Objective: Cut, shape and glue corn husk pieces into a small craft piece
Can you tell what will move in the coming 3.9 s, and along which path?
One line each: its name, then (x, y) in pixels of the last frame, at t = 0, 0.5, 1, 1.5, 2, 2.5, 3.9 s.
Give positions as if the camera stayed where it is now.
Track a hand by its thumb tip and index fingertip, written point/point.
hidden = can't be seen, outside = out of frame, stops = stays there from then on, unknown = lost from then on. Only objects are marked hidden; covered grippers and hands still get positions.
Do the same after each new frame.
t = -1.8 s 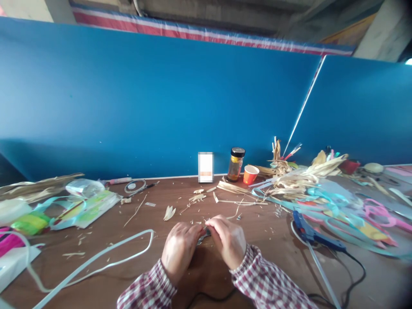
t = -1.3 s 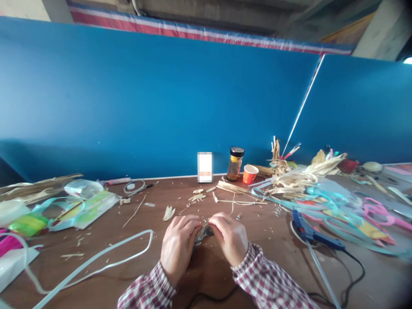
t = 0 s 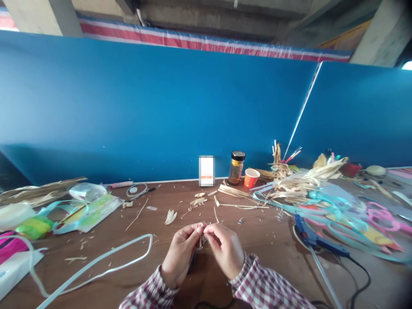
left hand: (203, 228)/(208, 228) (200, 225)/(204, 230) (199, 225)/(203, 235) (207, 232)/(206, 246) (208, 230)/(209, 249) (210, 232)/(211, 241) (209, 232)/(209, 239)
right hand: (209, 233)/(204, 236) (204, 242)/(198, 238) (223, 224)/(219, 214) (209, 231)/(205, 232) (211, 228)/(210, 234) (214, 221)/(212, 226) (214, 222)/(208, 225)

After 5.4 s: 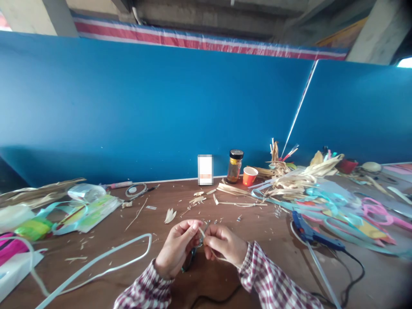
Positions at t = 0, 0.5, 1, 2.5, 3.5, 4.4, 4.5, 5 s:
black-handled scissors: (195, 248) (195, 248) (198, 244) (210, 209) (221, 211) (225, 209) (223, 211) (220, 214)
long thin corn husk strip: (204, 235) (191, 214) (188, 208) (192, 211) (192, 208) (212, 218) stops
left hand: (199, 224)/(201, 225) (181, 212)/(179, 211) (176, 213)/(176, 210) (188, 218)/(189, 215) (190, 217)/(191, 216) (202, 223)/(204, 224) (206, 228)/(205, 222) (205, 230)/(206, 227)
right hand: (202, 236)/(206, 245) (209, 225)/(208, 230) (216, 234)/(214, 233) (213, 223)/(211, 219) (214, 217)/(216, 206) (215, 217)/(218, 207) (214, 219)/(217, 208) (210, 223)/(214, 211)

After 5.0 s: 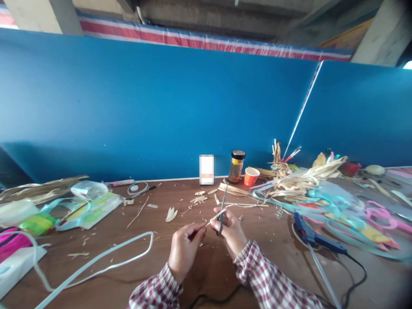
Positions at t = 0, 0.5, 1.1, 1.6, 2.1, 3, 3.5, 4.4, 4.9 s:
long thin corn husk strip: (212, 221) (212, 219) (213, 220) (213, 219) (214, 217) (222, 218) (210, 219) (211, 222) (211, 223)
left hand: (206, 230)/(208, 226) (207, 227)/(208, 226) (209, 230)/(206, 222) (206, 228)/(207, 229) (208, 227)/(208, 232) (203, 222)/(206, 225) (206, 226)/(206, 231) (205, 225)/(208, 229) (208, 228)/(208, 235)

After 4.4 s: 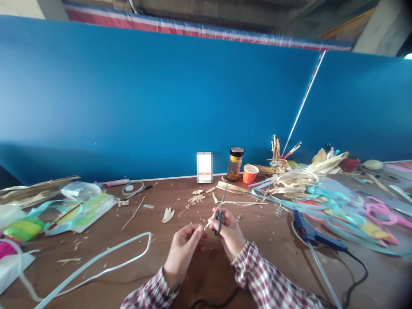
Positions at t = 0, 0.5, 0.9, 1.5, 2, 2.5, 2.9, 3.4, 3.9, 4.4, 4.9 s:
black-handled scissors: (220, 213) (220, 214) (220, 213) (216, 216) (209, 226) (202, 237) (201, 234) (201, 234) (213, 217) (221, 213) (216, 215)
long thin corn husk strip: (209, 222) (208, 224) (208, 225) (208, 222) (194, 198) (202, 203) (208, 209) (211, 207) (208, 203) stops
short corn husk piece: hidden hidden hidden hidden hidden hidden hidden hidden (187, 215) (192, 219) (204, 237)
left hand: (202, 226)/(205, 230) (205, 229)/(206, 236) (201, 225)/(205, 223) (205, 229)/(205, 230) (183, 215)/(181, 218) (189, 218)/(188, 223) (195, 222)/(194, 229) (195, 223)/(194, 227) (185, 216)/(190, 215) (190, 221)/(190, 214) (207, 235)/(207, 231)
right hand: (210, 220)/(215, 211) (210, 221)/(214, 211) (210, 221)/(215, 211) (206, 225)/(210, 213) (200, 234)/(203, 220) (196, 251)/(195, 239) (197, 249)/(193, 235) (199, 246)/(197, 239) (214, 231)/(214, 218) (220, 221)/(227, 220) (218, 224)/(219, 218)

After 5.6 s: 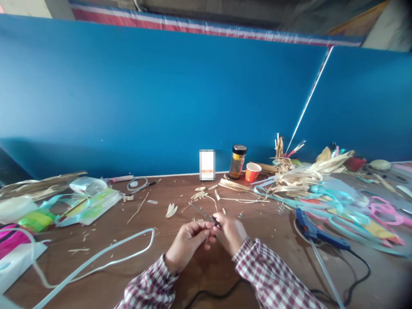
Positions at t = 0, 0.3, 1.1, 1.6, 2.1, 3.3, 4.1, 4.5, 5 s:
black-handled scissors: (211, 218) (221, 217) (226, 209) stops
short corn husk piece: (210, 227) (205, 229) (205, 225) (204, 221) (209, 227) (210, 223) (209, 228) (209, 228) (194, 219)
left hand: (212, 230)/(214, 228) (213, 231)/(214, 224) (208, 225)/(206, 218) (210, 228)/(205, 214) (212, 232)/(209, 218) (205, 222)/(207, 217) (212, 230)/(213, 241) (212, 230)/(214, 243) (196, 219)/(199, 224)
right hand: (217, 226)/(212, 216) (223, 218)/(218, 209) (234, 213)/(229, 208) (209, 225)/(204, 223) (210, 225)/(209, 230) (213, 218)/(214, 225) (210, 223)/(211, 230) (210, 222)/(211, 229) (217, 219)/(218, 224)

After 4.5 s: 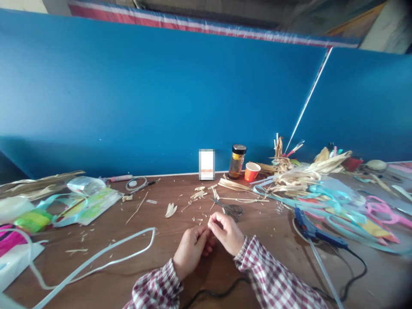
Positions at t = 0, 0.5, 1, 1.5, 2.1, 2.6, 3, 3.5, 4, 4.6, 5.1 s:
short corn husk piece: (209, 227) (193, 219) (179, 209) (184, 210) (189, 211) hidden hidden hidden hidden hidden (192, 214)
fan-shaped corn husk craft piece: (171, 210) (171, 210) (171, 210) (171, 210) (171, 210) (171, 210) (169, 211) (175, 220) (179, 220) stops
left hand: (211, 230)/(213, 242) (196, 219)/(198, 223) (180, 208)/(185, 205) (177, 210)/(182, 204) (188, 213)/(191, 212) (213, 247)/(211, 256) (205, 250)/(210, 255) (205, 245)/(211, 250) (219, 260)/(216, 263) (210, 243)/(215, 245) (192, 214)/(193, 212)
right hand: (209, 222)/(211, 228) (217, 218)/(217, 224) (201, 231)/(197, 238) (182, 224)/(179, 225) (218, 200)/(216, 201) (206, 220)/(204, 219) (174, 210)/(169, 206) (178, 223)/(172, 222) (184, 210)/(183, 211) (186, 207)/(186, 209) (193, 206)/(194, 208)

